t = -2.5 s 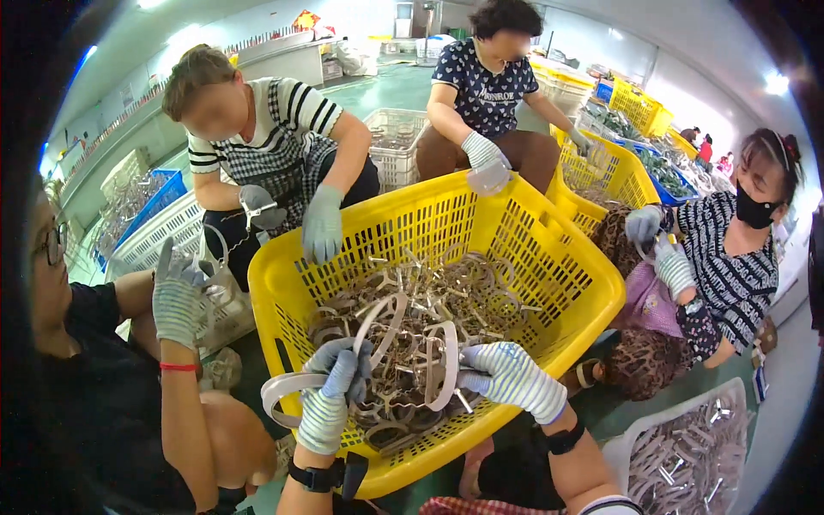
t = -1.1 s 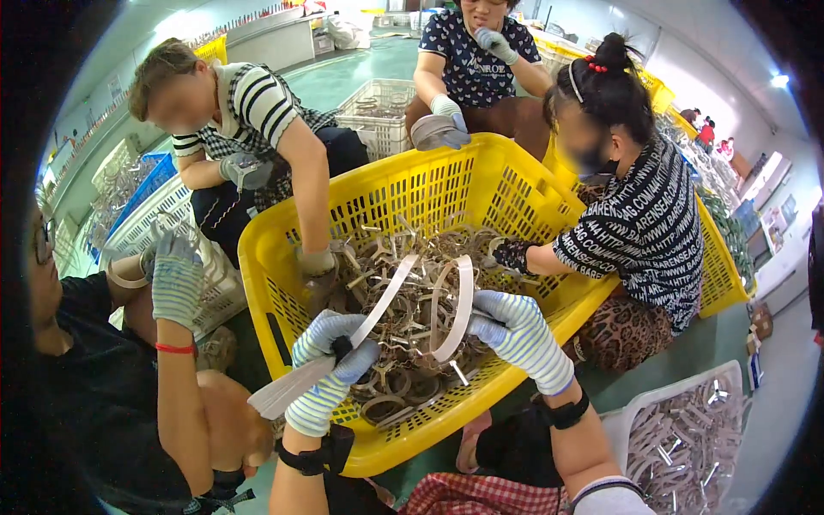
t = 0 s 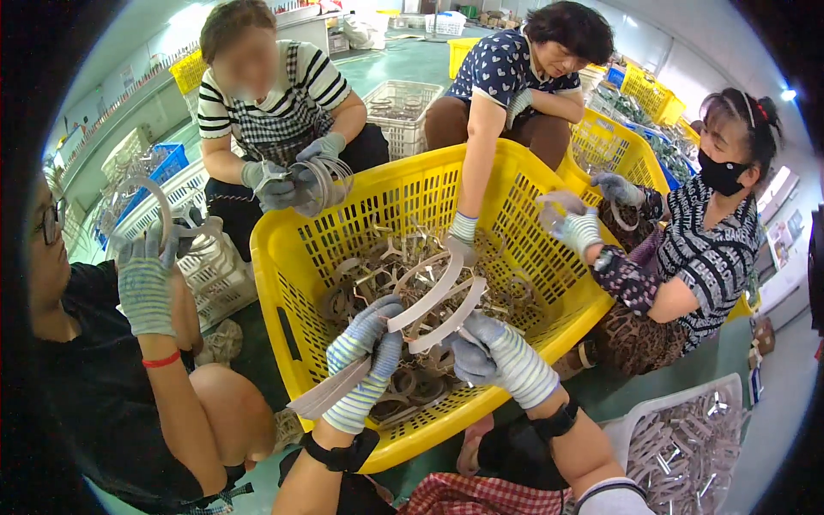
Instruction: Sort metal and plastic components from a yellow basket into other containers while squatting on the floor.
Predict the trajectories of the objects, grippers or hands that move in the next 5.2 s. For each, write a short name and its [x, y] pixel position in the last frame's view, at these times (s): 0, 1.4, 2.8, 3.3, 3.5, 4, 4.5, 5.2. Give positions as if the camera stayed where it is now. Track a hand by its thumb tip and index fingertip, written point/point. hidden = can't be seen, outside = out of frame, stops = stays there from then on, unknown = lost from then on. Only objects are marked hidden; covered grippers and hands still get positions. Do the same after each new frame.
stack of pale pink plastic rings: [327, 390] [395, 380] [277, 357] [290, 372] [293, 374] [301, 383] [301, 387] [309, 386]
Y-shaped metal holder with plastic rings: [451, 319] [480, 343] [458, 338] [458, 334] [462, 331] [467, 325] [462, 323] [452, 326]
pale pink plastic ring: [426, 288] [490, 317] [420, 329] [425, 322] [430, 315] [439, 303] [431, 302] [424, 307]
pale pink plastic ring: hidden hidden [368, 303] [397, 310] [398, 301] [405, 290] stops
left hand: [397, 332]/[393, 305] [451, 420]/[452, 415] [334, 319]/[346, 315] [374, 344]/[379, 330] [381, 341]/[382, 319] [383, 343]/[384, 311] [378, 340]/[379, 305] [382, 326]/[377, 299]
right hand: [476, 310]/[446, 346] [441, 358]/[435, 324] [472, 353]/[463, 328] [474, 350]/[471, 325] [476, 342]/[470, 323] [482, 329]/[472, 319] [475, 329]/[463, 326] [466, 337]/[461, 347]

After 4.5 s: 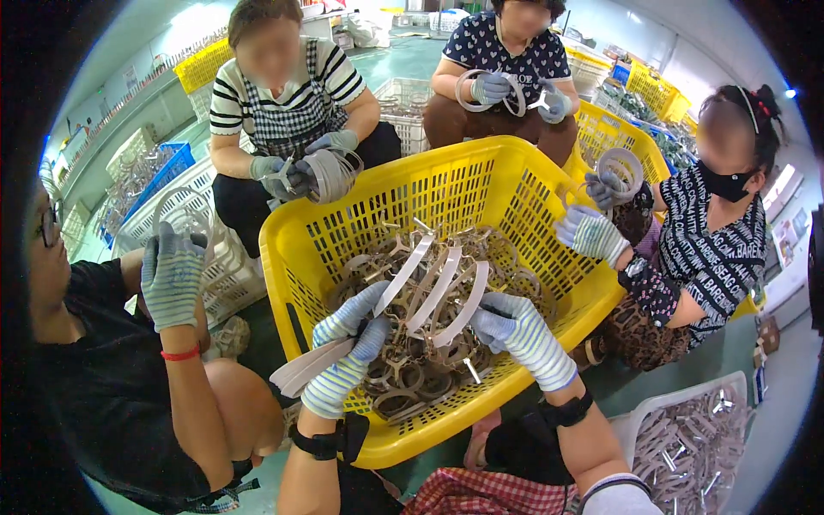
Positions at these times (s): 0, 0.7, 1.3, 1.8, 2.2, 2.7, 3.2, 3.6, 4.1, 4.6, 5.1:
stack of pale pink plastic rings: [306, 368] [314, 368] [336, 360] [322, 354] [322, 357] [296, 342] [325, 337] [327, 344] [330, 348] [328, 343] [312, 344]
Y-shaped metal holder with plastic rings: [463, 309] [454, 312] [514, 363] [724, 385] [707, 426] hidden hidden hidden hidden hidden hidden
pale pink plastic ring: [434, 288] [427, 293] [510, 344] [732, 375] hidden hidden hidden hidden hidden hidden hidden
pale pink plastic ring: [404, 273] [404, 276] [498, 314] [738, 364] hidden hidden hidden hidden hidden hidden hidden
Y-shaped metal holder with wavy prongs: hidden hidden hidden hidden hidden hidden hidden hidden [461, 286] [423, 278] [459, 285]
left hand: [382, 324]/[383, 290] [386, 310]/[382, 284] [415, 332]/[426, 315] [402, 325]/[408, 313] [397, 337]/[403, 324] [366, 304]/[382, 296] [399, 307]/[415, 300] [406, 318]/[421, 310] [406, 319]/[404, 296] [393, 326]/[371, 298] [394, 316]/[390, 302]
right hand: [476, 314]/[465, 313] [467, 322]/[463, 333] [550, 384]/[518, 400] [714, 415]/[710, 409] [686, 446]/[688, 448] [601, 335]/[593, 328] [436, 328]/[440, 315] [463, 312]/[463, 308] [475, 288]/[477, 282] [455, 289]/[449, 292] [464, 295]/[462, 283]

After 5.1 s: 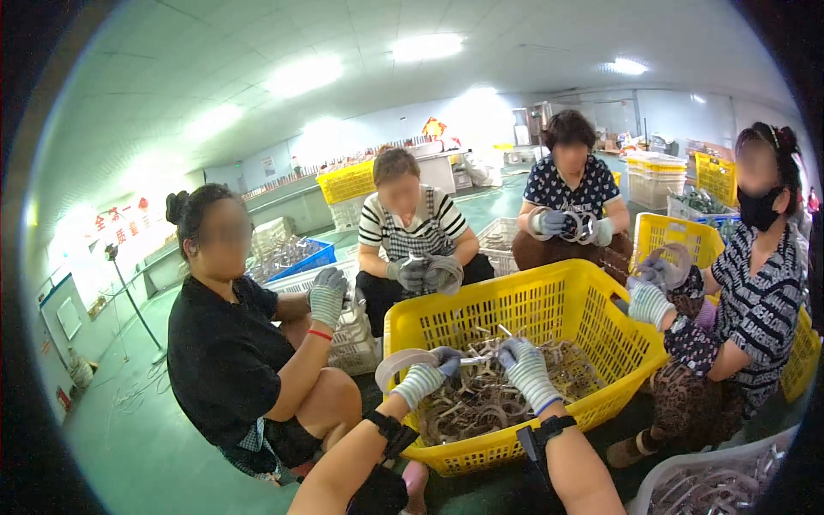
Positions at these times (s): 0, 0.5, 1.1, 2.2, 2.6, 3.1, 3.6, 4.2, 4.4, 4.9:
stack of pale pink plastic rings: [403, 363] [423, 371] [383, 366] [382, 365] [389, 377] [379, 366] [397, 366] [449, 390] [450, 394] [404, 377]
Y-shaped metal holder with wavy prongs: [502, 348] [487, 342] [493, 350] [479, 350] [487, 346] [491, 366] [499, 359] [482, 371] [486, 378] [520, 353]
left hand: [456, 356]/[457, 352] [464, 352]/[472, 351] [425, 340]/[441, 344] [417, 342]/[432, 351] [428, 347]/[440, 346] [422, 336]/[433, 337] [444, 349]/[456, 361] [488, 418]/[488, 436] [486, 427]/[482, 443] [462, 364]/[472, 362]
right hand: [504, 353]/[506, 348] [482, 355]/[483, 353] [484, 360]/[483, 354] [470, 356]/[473, 351] [487, 349]/[485, 351] [474, 373]/[479, 373] [484, 364]/[486, 359] [465, 375]/[452, 384] [463, 393]/[456, 392] [500, 352]/[490, 356]

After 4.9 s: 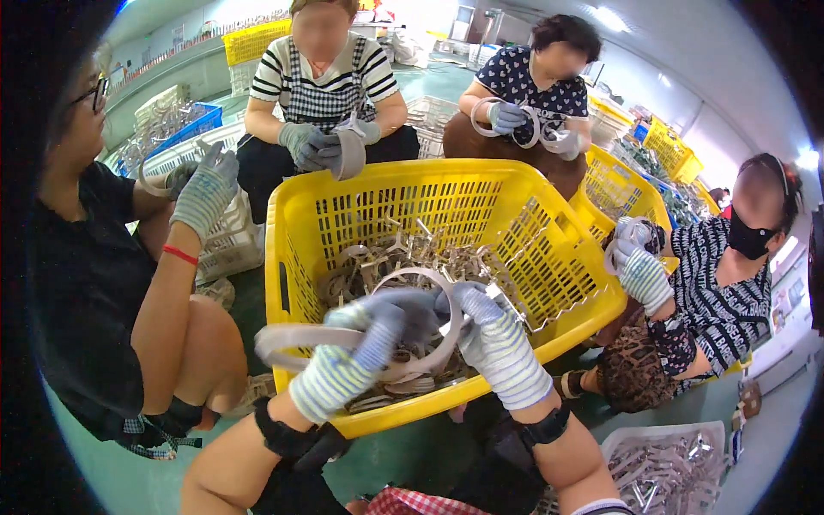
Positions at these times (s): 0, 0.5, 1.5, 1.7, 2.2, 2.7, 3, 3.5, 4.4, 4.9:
stack of pale pink plastic rings: [303, 340] [253, 316] [248, 330] [256, 344] [261, 354] [278, 346] [296, 357] [275, 346] [279, 365] [277, 348]
Y-shaped metal holder with wavy prongs: [500, 300] [505, 303] [449, 349] [450, 357] [476, 327] [454, 307] [448, 307] [425, 305] [414, 314] [435, 300]
pale pink plastic ring: [415, 322] [374, 265] [380, 289] [394, 298] [398, 284] [426, 253] [428, 255] [412, 260] [409, 281] [420, 263]
left hand: [411, 319]/[425, 311] [345, 281]/[361, 289] [339, 289]/[362, 302] [356, 313]/[369, 320] [370, 338]/[365, 306] [388, 324]/[358, 250] [402, 331]/[383, 268] [377, 311]/[336, 239] [393, 328]/[362, 292] [381, 324]/[361, 257]
right hand: [467, 293]/[446, 294] [470, 321]/[469, 312] [466, 371]/[456, 362] [465, 373]/[454, 365] [482, 335]/[471, 338] [481, 303]/[443, 337] [475, 300]/[433, 334] [437, 311]/[410, 329] [418, 319]/[408, 336] [459, 302]/[410, 335]

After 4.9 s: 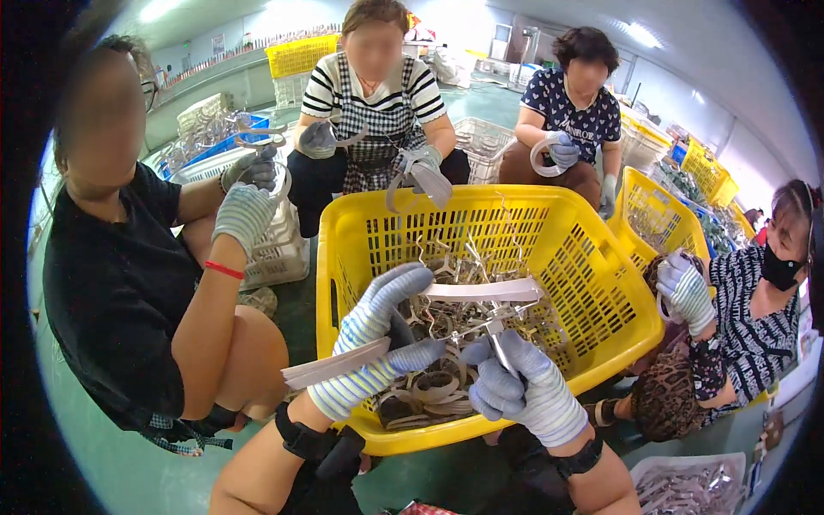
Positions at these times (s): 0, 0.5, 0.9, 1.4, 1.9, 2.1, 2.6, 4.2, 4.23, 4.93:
stack of pale pink plastic rings: [335, 364] [332, 369] [376, 357] [414, 383] [351, 390] [343, 401] [286, 338] [295, 368] [298, 364] [318, 369]
Y-shaped metal holder with wavy prongs: [493, 327] [490, 330] [525, 359] [495, 372] [552, 329] [549, 327] [491, 348] [505, 333] stops
pale pink plastic ring: [482, 291] [486, 308] [532, 356] [498, 370] [569, 318] [577, 312] [485, 348] [508, 316] [509, 319] [493, 322]
pale pink plastic ring: hidden hidden hidden hidden [478, 331] [478, 333] [403, 271] [474, 265] [474, 267] [475, 274]
left hand: [438, 347]/[423, 282] [435, 341]/[422, 321] [454, 420]/[466, 406] [422, 473]/[492, 440] [449, 349]/[470, 321] [439, 380]/[457, 355] [368, 283]/[387, 279] [391, 312]/[388, 259] [382, 304]/[378, 255] [417, 328]/[392, 264]
right hand: [516, 329]/[468, 358] [511, 331]/[461, 357] [481, 376]/[469, 349] [464, 410]/[441, 378] [537, 321]/[522, 317] [548, 313]/[522, 318] [494, 371]/[492, 334] [520, 334]/[500, 352] [523, 334]/[502, 356] [501, 343]/[490, 350]

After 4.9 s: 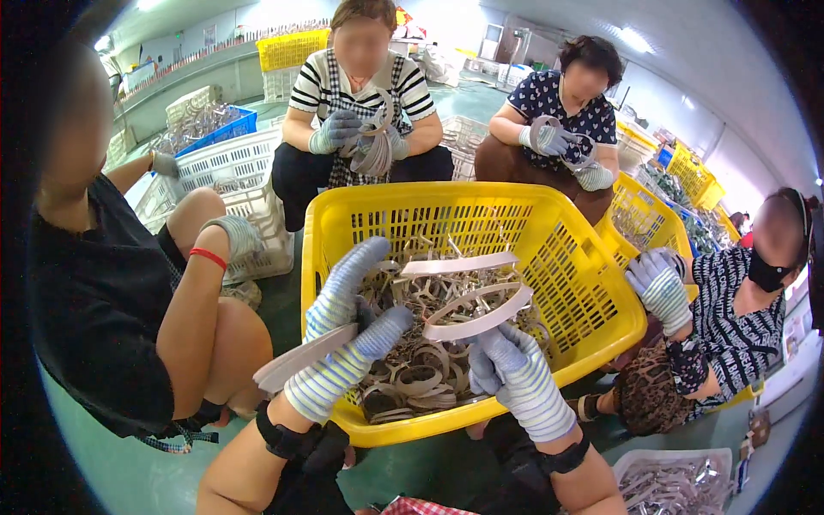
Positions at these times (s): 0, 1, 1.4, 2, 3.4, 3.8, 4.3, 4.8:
stack of pale pink plastic rings: [304, 358] [324, 353] [405, 396] [324, 396] [327, 355] [383, 416] [405, 408] [319, 403]
Y-shaped metal holder with wavy prongs: [484, 324] [513, 319] [482, 372] [529, 349] [542, 374] [521, 363] [476, 386] [531, 345]
pale pink plastic ring: [478, 313] [506, 297] [472, 370] [531, 334] [542, 368] [520, 367] [472, 391] [535, 317]
pale pink plastic ring: [460, 265] [510, 262] [479, 329] [549, 298] [572, 330] [541, 324] [487, 343] [551, 286]
split pale pink plastic ring: hidden hidden hidden [448, 364] [439, 451] [445, 500] hidden hidden
left hand: [403, 317]/[379, 254] [426, 354]/[434, 330] [434, 479]/[459, 437] [422, 355]/[444, 339] [436, 379]/[436, 383] [435, 492]/[450, 480] [447, 467]/[464, 457] [432, 368]/[448, 346]
right hand: [485, 334]/[474, 341] [510, 327]/[482, 346] [431, 409]/[422, 367] [494, 348]/[489, 319] [528, 353]/[490, 361] [507, 387]/[470, 360] [434, 424]/[414, 369] [507, 335]/[487, 327]

